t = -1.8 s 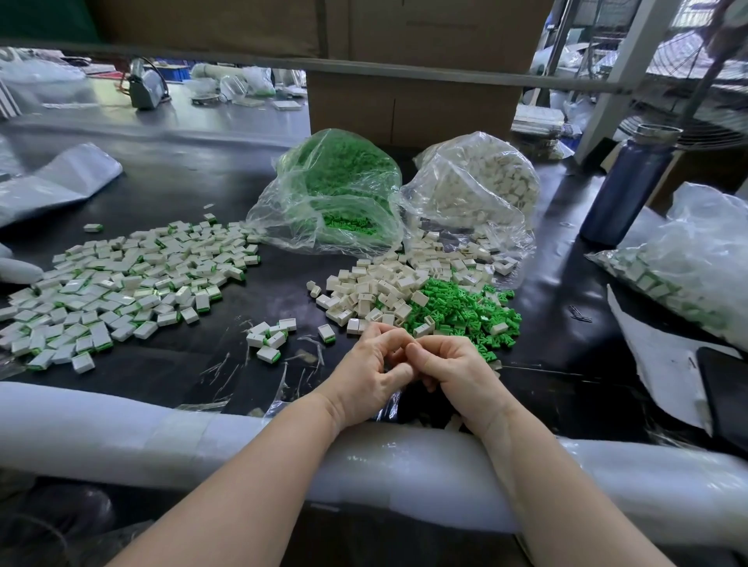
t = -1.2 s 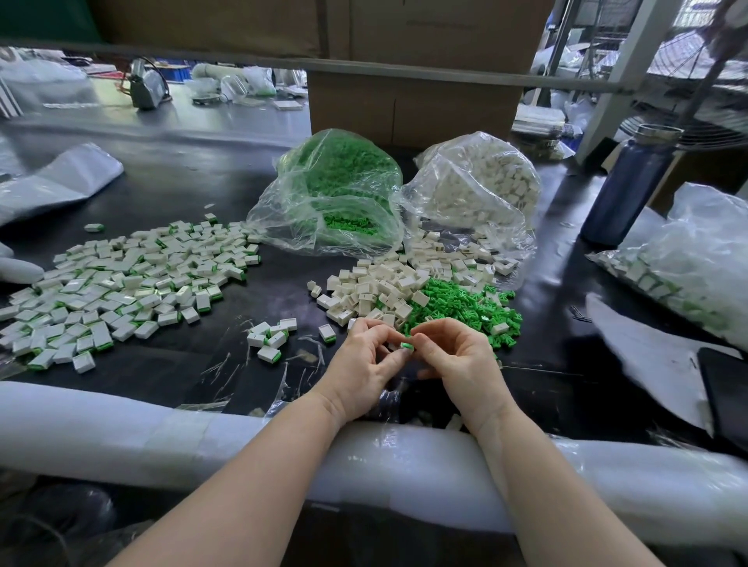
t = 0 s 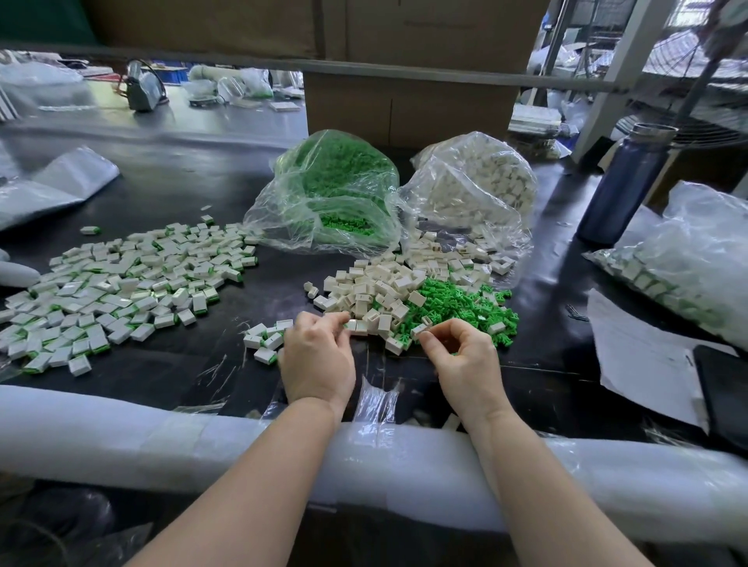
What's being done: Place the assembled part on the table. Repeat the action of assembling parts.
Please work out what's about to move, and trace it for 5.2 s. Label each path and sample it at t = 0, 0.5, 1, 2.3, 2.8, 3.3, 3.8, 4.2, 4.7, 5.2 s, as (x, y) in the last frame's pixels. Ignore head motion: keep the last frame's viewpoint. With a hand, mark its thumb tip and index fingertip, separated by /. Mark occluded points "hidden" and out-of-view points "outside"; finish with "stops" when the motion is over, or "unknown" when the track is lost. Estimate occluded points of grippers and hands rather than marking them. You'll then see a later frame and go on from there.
assembled white and green part: (368, 343) (338, 338) (309, 333) stops
white plastic housing: (394, 345) (394, 345) (394, 347) (398, 352) (393, 349) (395, 346) (398, 353) (399, 360) (400, 356) (398, 346)
left hand: (341, 322)/(344, 307) (311, 334)/(311, 314) (386, 346)/(396, 324) (402, 348)/(399, 344) (397, 345)/(403, 340) (394, 342)/(402, 337) (398, 348)/(408, 344) (397, 354)/(409, 353) (398, 350)/(409, 349) (397, 338)/(402, 342)
right hand: (417, 331)/(420, 339) (428, 336)/(427, 341) (406, 344)/(395, 325) (419, 335)/(413, 339) (419, 337)/(410, 331) (410, 341)/(406, 338) (406, 349)/(404, 341) (405, 361)/(408, 350) (404, 353)/(405, 345) (405, 343)/(402, 346)

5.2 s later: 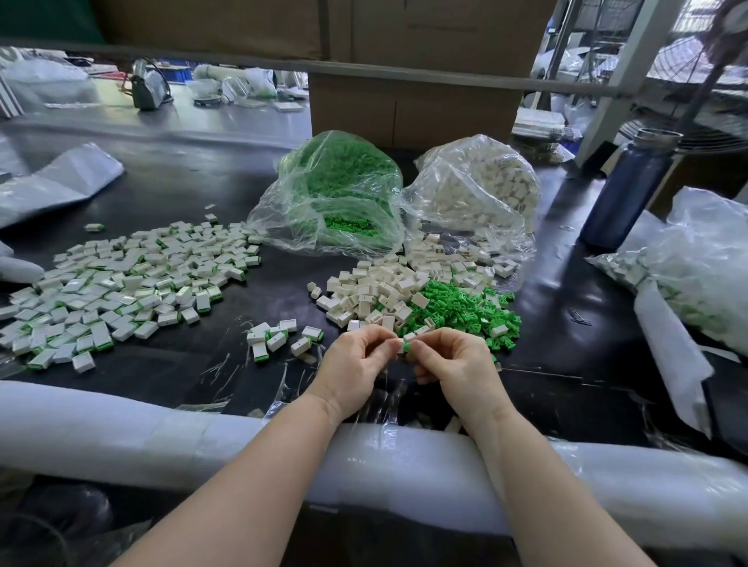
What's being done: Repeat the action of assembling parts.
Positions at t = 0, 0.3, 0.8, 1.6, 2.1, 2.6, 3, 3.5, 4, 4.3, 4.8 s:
left hand: (400, 339)/(405, 344) (400, 344)/(403, 352) (403, 347)/(407, 355) (402, 349)/(406, 353) (403, 358)/(406, 360) (407, 352)/(413, 349) (408, 351)/(415, 346) (407, 364)/(423, 353) (409, 371)/(424, 365) (411, 373)/(428, 366) (415, 376)/(431, 366)
right hand: (408, 344)/(406, 347) (406, 347)/(404, 357) (407, 349)/(407, 358) (407, 347)/(407, 356) (403, 357)/(404, 367) (402, 348)/(407, 354) (400, 339)/(401, 338) (398, 348)/(391, 362) (399, 354)/(392, 363) stops

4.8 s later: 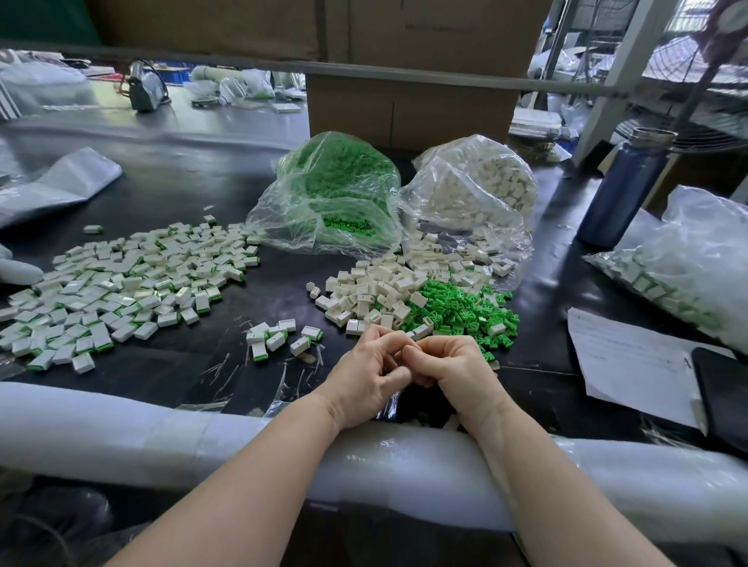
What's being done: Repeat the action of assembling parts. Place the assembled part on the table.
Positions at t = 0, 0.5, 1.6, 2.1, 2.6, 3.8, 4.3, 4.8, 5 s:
white plastic housing: hidden (400, 346) hidden hidden (321, 329) stops
white plastic housing: hidden hidden hidden hidden hidden (407, 337) (419, 345) stops
left hand: (413, 374)/(430, 364) (404, 349)/(408, 344) (325, 322)/(328, 302) (345, 329)/(334, 305) (376, 330)/(380, 315) (409, 337)/(413, 326) (422, 344)/(426, 331) (428, 345)/(435, 335) (428, 344)/(432, 337)
right hand: (397, 353)/(395, 363) (404, 342)/(402, 340) (422, 332)/(424, 341) (430, 331)/(432, 341) (435, 329)/(438, 340) (447, 333)/(451, 338) (438, 341)/(437, 338) stops

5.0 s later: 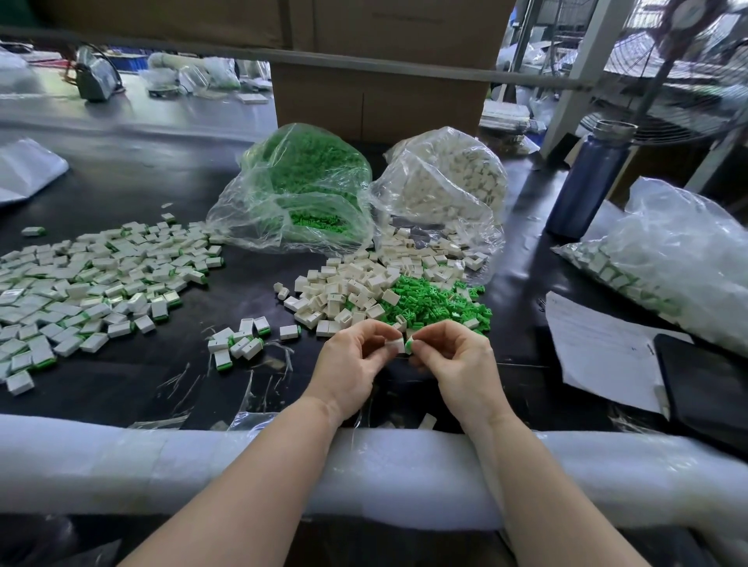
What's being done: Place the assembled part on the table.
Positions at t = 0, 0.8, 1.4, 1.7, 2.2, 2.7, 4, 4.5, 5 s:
left hand: (401, 344)/(405, 337) (404, 347)/(406, 343) (403, 353)/(411, 349) (406, 350)/(412, 346) (404, 353)/(413, 350) (399, 342)/(404, 335) (404, 346)/(410, 337) (402, 343)/(405, 338) (398, 342)/(401, 337)
right hand: (411, 344)/(411, 342) (409, 346)/(410, 346) (407, 353)/(409, 355) (409, 347)/(412, 350) (407, 353)/(410, 356) (420, 337)/(422, 337) (414, 344)/(416, 335) (423, 336)/(422, 339) (459, 344)/(455, 330)

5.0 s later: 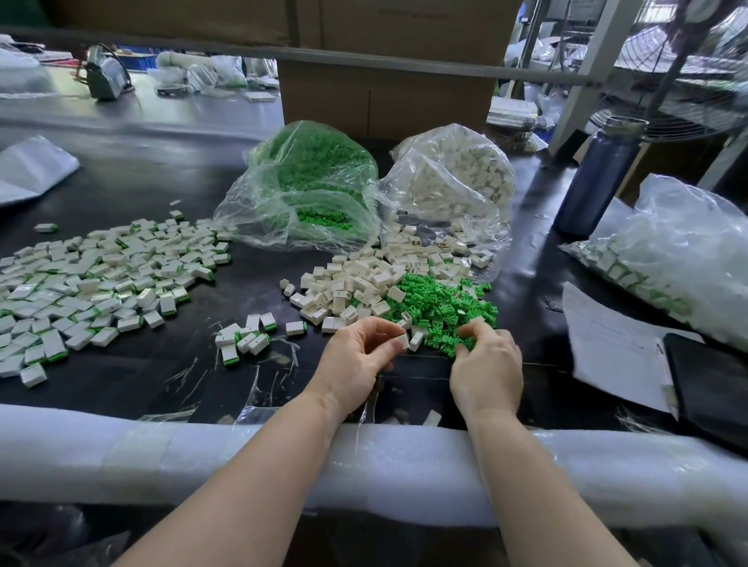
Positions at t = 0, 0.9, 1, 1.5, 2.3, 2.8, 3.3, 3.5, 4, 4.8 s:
white plastic housing: (402, 341) (404, 343) (406, 347) (408, 350) (409, 356) (412, 357) (408, 345) stops
green plastic insert: (465, 344) (415, 342) (415, 346) stops
left hand: (404, 339)/(406, 334) (408, 341)/(412, 336) (410, 344)/(413, 339) (410, 347)/(415, 343) (408, 351)/(418, 350) (411, 348)/(422, 346) (406, 336)/(413, 346) (406, 345)/(409, 362) (410, 357)/(409, 372) (413, 350)/(419, 349)
right hand: (465, 342)/(461, 327) (417, 343)/(411, 335) (416, 345)/(413, 338) (414, 350)/(418, 350) (413, 355)/(418, 350) (415, 356)/(420, 351) (415, 344)/(414, 351) (413, 349)/(414, 361) (410, 361)/(416, 375) (415, 344)/(415, 351)

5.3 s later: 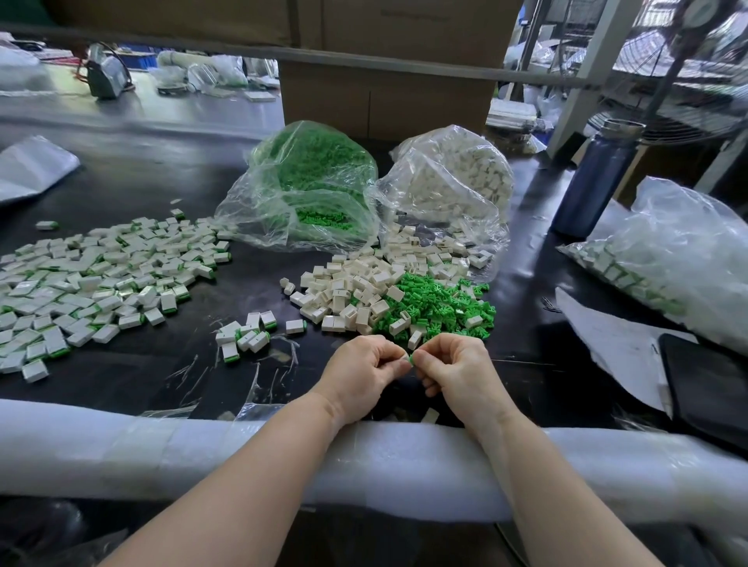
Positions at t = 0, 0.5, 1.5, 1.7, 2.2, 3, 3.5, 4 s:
white plastic housing: (407, 358) (408, 361) (404, 349) hidden hidden hidden (406, 348) (362, 323)
green plastic insert: (411, 359) (413, 362) hidden hidden hidden hidden (407, 346) (369, 321)
left hand: (410, 357)/(411, 360) (414, 359)/(411, 365) (415, 352)/(421, 346) (416, 357)/(426, 352) (417, 366)/(431, 359) (416, 366)/(428, 361) (412, 349)/(412, 348) (366, 320)/(370, 303)
right hand: (410, 353)/(412, 363) (410, 356)/(412, 366) (405, 335)/(391, 340) (402, 340)/(393, 359) (405, 347)/(396, 361) (404, 347)/(398, 362) (408, 346)/(408, 346) (417, 336)/(422, 344)

